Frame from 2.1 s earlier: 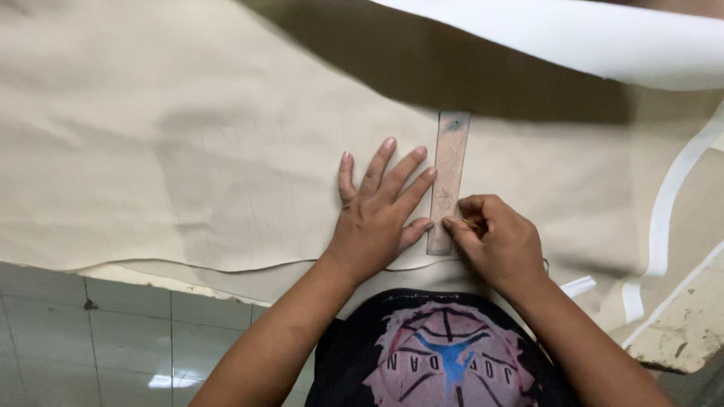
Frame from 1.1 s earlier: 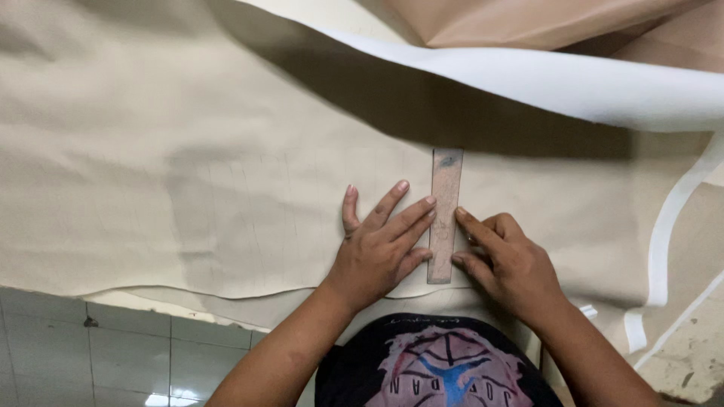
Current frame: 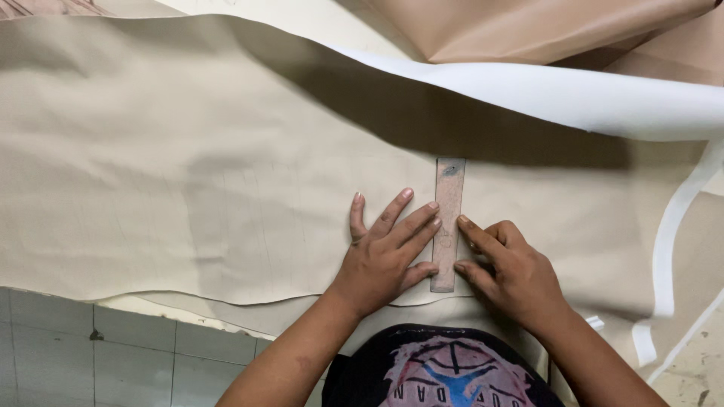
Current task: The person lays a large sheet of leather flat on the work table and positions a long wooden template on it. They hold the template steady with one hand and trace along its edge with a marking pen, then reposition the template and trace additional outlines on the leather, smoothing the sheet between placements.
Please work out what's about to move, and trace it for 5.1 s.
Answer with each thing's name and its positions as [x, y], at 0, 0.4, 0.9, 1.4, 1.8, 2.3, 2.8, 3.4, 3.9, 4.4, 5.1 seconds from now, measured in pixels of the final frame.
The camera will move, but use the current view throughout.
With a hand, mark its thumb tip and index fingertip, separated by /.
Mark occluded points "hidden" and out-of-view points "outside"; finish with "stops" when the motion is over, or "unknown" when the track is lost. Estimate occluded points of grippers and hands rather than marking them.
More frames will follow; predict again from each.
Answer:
long flat wooden template: [447, 224] [447, 225] [448, 226] [449, 227] [449, 225] [445, 216] [443, 211] [440, 213] [493, 209] [462, 214] [459, 229]
thin gold marking pen: hidden hidden [500, 169] [487, 172] [500, 174] [467, 286] [460, 299] hidden hidden hidden [483, 269]
left hand: [435, 272]/[437, 224] [436, 273]/[438, 224] [435, 275]/[444, 230] [436, 272]/[445, 229] [434, 269]/[445, 223] [435, 263]/[444, 213] [429, 267]/[441, 208] [425, 265]/[435, 229] [408, 247]/[409, 215] [429, 256]/[438, 223] [447, 284]/[452, 235]
right hand: [458, 267]/[461, 219] [460, 268]/[462, 221] [498, 173]/[489, 165] [471, 174]/[472, 169] [482, 170]/[486, 166] [470, 304]/[467, 290] [462, 307]/[456, 296] [447, 183]/[460, 143] [498, 287]/[509, 273] [463, 267]/[474, 259] [456, 279]/[473, 268]

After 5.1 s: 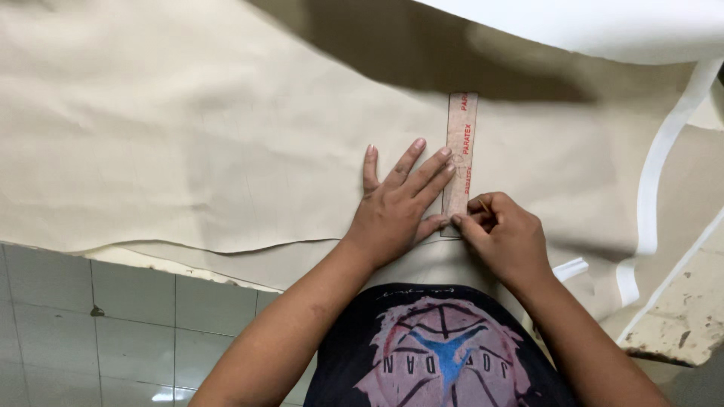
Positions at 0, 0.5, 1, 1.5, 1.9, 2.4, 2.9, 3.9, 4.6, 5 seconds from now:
long flat wooden template: [459, 165] [453, 188] [451, 192] [451, 182] [453, 182] [451, 176] [451, 169] [448, 167] [468, 181] [457, 187]
thin gold marking pen: [484, 207] [490, 186] [497, 160] [506, 130] [488, 119] [498, 121] [474, 248] [475, 239] hidden hidden
left hand: [446, 223]/[451, 168] [441, 243]/[443, 195] [441, 247]/[442, 201] [439, 239]/[447, 192] [443, 236]/[448, 191] [441, 231]/[449, 182] [440, 226]/[450, 175] [431, 227]/[444, 172] [437, 226]/[449, 190] [430, 232]/[443, 199]
right hand: [456, 218]/[473, 207] [462, 243]/[466, 197] [462, 248]/[464, 203] [502, 131]/[494, 125] [476, 115]/[474, 114] [482, 114]/[485, 116] [473, 254]/[473, 246] [487, 238]/[479, 238] [471, 247]/[482, 199] [460, 254]/[471, 206]

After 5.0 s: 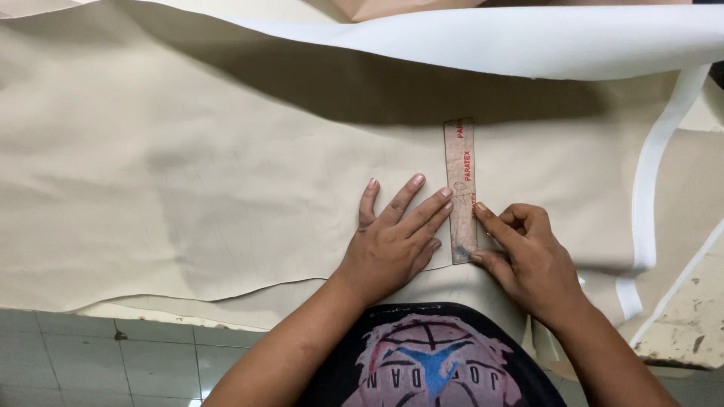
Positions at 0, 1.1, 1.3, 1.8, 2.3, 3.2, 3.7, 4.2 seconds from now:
long flat wooden template: [462, 190] [451, 198] [451, 201] [442, 208] [440, 213] [442, 215] [446, 210] [447, 209]
large beige leather sheet: [317, 157] [317, 157] [317, 157] [317, 157] [283, 174] [288, 183] stops
left hand: [436, 241]/[447, 205] [413, 240]/[441, 214] [413, 242]/[439, 217] [440, 275]/[437, 219] [441, 289]/[434, 226] [434, 269]/[446, 229] [442, 267]/[449, 224] [446, 270]/[449, 222]
right hand: [471, 260]/[478, 209] [460, 272]/[468, 219] [460, 275]/[468, 221] [471, 223]/[470, 181] [457, 152]/[467, 84] [456, 151]/[467, 75] [481, 254]/[476, 216] [467, 292]/[471, 246]

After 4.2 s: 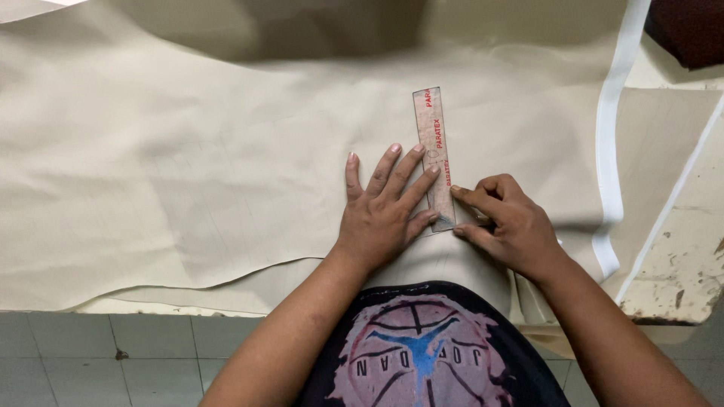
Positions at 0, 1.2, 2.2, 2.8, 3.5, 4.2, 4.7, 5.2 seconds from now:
long flat wooden template: [433, 159] [441, 169] [440, 166] [438, 158] [443, 160] [424, 171] [500, 124] [500, 127]
thin gold marking pen: hidden [473, 101] [474, 110] [485, 241] [473, 256] [464, 203] [534, 162] [533, 164]
left hand: [436, 213]/[436, 169] [443, 221]/[441, 180] [440, 218]/[440, 176] [437, 214]/[437, 169] [442, 218]/[442, 170] [423, 233]/[412, 181] [371, 224]/[364, 199] [257, 222]/[230, 196]
right hand: [457, 233]/[457, 191] [461, 102]/[456, 99] [456, 109]/[458, 102] [478, 244]/[475, 235] [464, 258]/[459, 246] [450, 215]/[447, 199] [524, 168]/[533, 163] [528, 172]/[534, 174]

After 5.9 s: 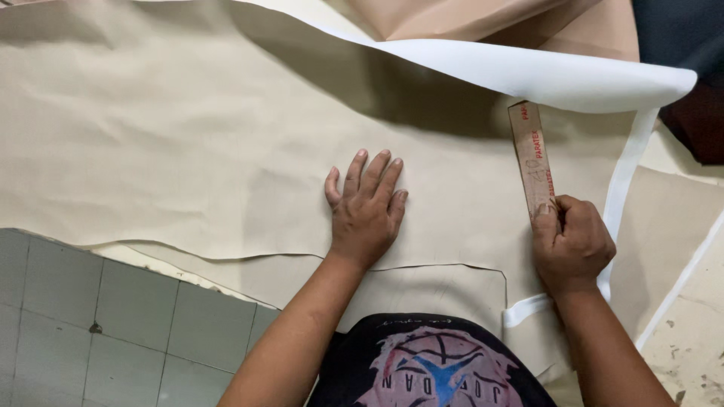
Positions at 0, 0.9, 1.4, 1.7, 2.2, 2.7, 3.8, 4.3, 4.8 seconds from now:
long flat wooden template: [534, 170] [489, 201] [471, 203] [471, 204] [471, 205] stops
thin gold marking pen: hidden [503, 242] [493, 250] [491, 249] hidden hidden [516, 156] stops
large beige leather sheet: [328, 136] [332, 156] stops
left hand: [403, 194]/[397, 162] [433, 224]/[433, 189] [449, 240]/[455, 196] [456, 247]/[460, 199] [458, 259]/[462, 207] [459, 265]/[460, 211] [458, 261]/[463, 210] [455, 249]/[461, 211] [455, 254]/[462, 210]
right hand: [551, 208]/[556, 208] [490, 252]/[499, 238] [475, 250]/[486, 235] [473, 252]/[486, 236] [481, 266]/[486, 224] [491, 149]/[509, 88] [483, 176]/[487, 146] [486, 197]/[487, 149] [486, 196]/[491, 150]

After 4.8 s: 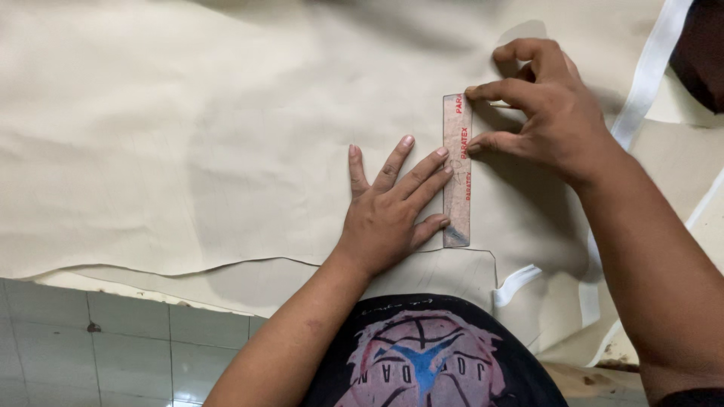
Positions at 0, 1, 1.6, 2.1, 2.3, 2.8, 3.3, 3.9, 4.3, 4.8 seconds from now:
long flat wooden template: [457, 171] [457, 174] [459, 171] [461, 170] [461, 169] [477, 150] [501, 174] [495, 172] stops
thin gold marking pen: [505, 105] [499, 92] [493, 213] [497, 266] [473, 261] [503, 218] [534, 174] [536, 188] [517, 205] [518, 206]
left hand: [446, 220]/[449, 172] [445, 223]/[459, 177] [446, 221]/[461, 173] [454, 230]/[464, 172] [452, 231]/[457, 168] [448, 224]/[431, 155] [461, 219]/[469, 166] [478, 223]/[479, 156] [477, 225]/[477, 157] [478, 221]/[488, 168]
right hand: [475, 152]/[478, 97] [485, 94]/[490, 91] [487, 217]/[489, 209] [488, 269]/[487, 256] [480, 259]/[477, 256] [497, 183]/[496, 168] [513, 180]/[531, 152] [513, 197]/[519, 171] [507, 209]/[507, 173] [505, 212]/[505, 177]

